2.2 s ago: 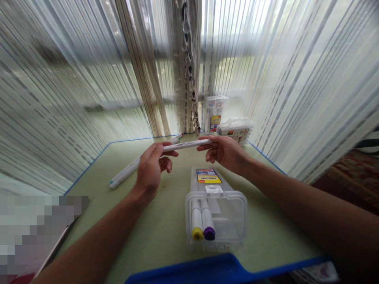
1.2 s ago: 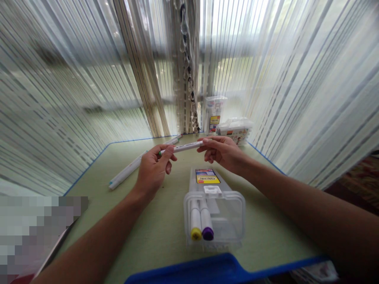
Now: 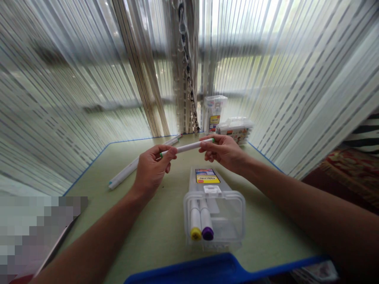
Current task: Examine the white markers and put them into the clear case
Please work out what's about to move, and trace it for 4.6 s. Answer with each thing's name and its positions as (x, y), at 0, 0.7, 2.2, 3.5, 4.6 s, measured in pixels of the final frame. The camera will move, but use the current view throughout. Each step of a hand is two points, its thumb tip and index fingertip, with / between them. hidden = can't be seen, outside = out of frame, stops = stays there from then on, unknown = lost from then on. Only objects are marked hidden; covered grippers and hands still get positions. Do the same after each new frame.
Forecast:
left hand: (179, 149)/(175, 151) (174, 148)/(175, 149) (168, 148)/(174, 150) (176, 152)/(179, 155) (177, 152)/(179, 156)
right hand: (200, 143)/(200, 143) (201, 139)/(201, 144) (205, 139)/(199, 143) (200, 143)/(196, 149) (199, 144)/(196, 150)

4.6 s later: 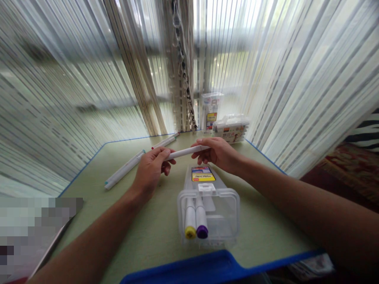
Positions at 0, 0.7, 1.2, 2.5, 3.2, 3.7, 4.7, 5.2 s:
left hand: (172, 151)/(176, 155) (173, 152)/(177, 155) (174, 152)/(177, 155) (176, 154)/(178, 158) stops

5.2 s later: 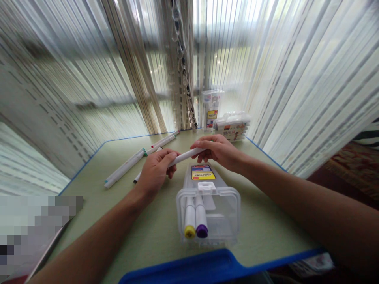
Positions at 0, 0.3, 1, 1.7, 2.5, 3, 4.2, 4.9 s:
left hand: (178, 154)/(180, 159) (178, 154)/(180, 159) (180, 156)/(182, 160) (182, 157)/(184, 164) (186, 159)/(188, 165) stops

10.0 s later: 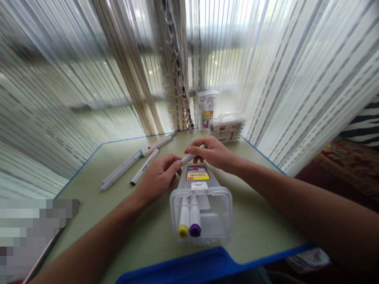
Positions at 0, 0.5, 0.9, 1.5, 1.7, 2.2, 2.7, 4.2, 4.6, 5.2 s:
white marker with green ends: (188, 159) (188, 159) (187, 158) (187, 159) (188, 159) (188, 158) (187, 159) (183, 152) (181, 146) (180, 141)
left hand: (185, 162)/(186, 167) (186, 163)/(187, 168) (186, 163)/(187, 168) (186, 164)/(187, 168) (186, 164)/(187, 168) (185, 163)/(187, 167) (186, 163)/(187, 168) (185, 160)/(182, 154) (173, 150)/(175, 148) (160, 147)/(166, 145)
right hand: (186, 150)/(187, 158) (185, 151)/(187, 158) (186, 151)/(186, 158) (185, 151)/(187, 157) (186, 151)/(186, 158) (185, 151)/(186, 157) (186, 151)/(186, 157) (189, 137)/(191, 144) (196, 128)/(196, 138) (198, 125)/(197, 135)

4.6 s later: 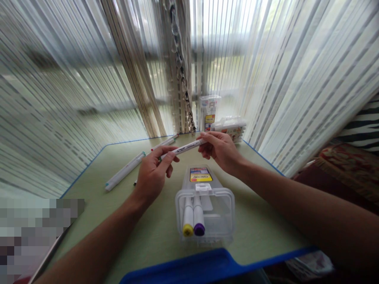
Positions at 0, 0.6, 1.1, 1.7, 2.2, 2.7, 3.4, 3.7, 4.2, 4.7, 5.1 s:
left hand: (177, 153)/(179, 151) (164, 149)/(170, 147) (172, 149)/(172, 147) (159, 146)/(166, 145) (171, 149)/(169, 147) (158, 146)/(164, 145) (171, 147)/(169, 149) (168, 145)/(168, 148) (157, 143)/(164, 145) (171, 149)/(168, 148) (168, 147)/(168, 147)
right hand: (199, 131)/(199, 141) (201, 128)/(200, 138) (198, 133)/(200, 140) (202, 128)/(197, 139) (194, 139)/(195, 141) (201, 134)/(194, 137) (194, 139)/(195, 141) (196, 136)/(195, 141) (200, 133)/(194, 137) (193, 140)/(194, 142) (193, 139)/(195, 143)

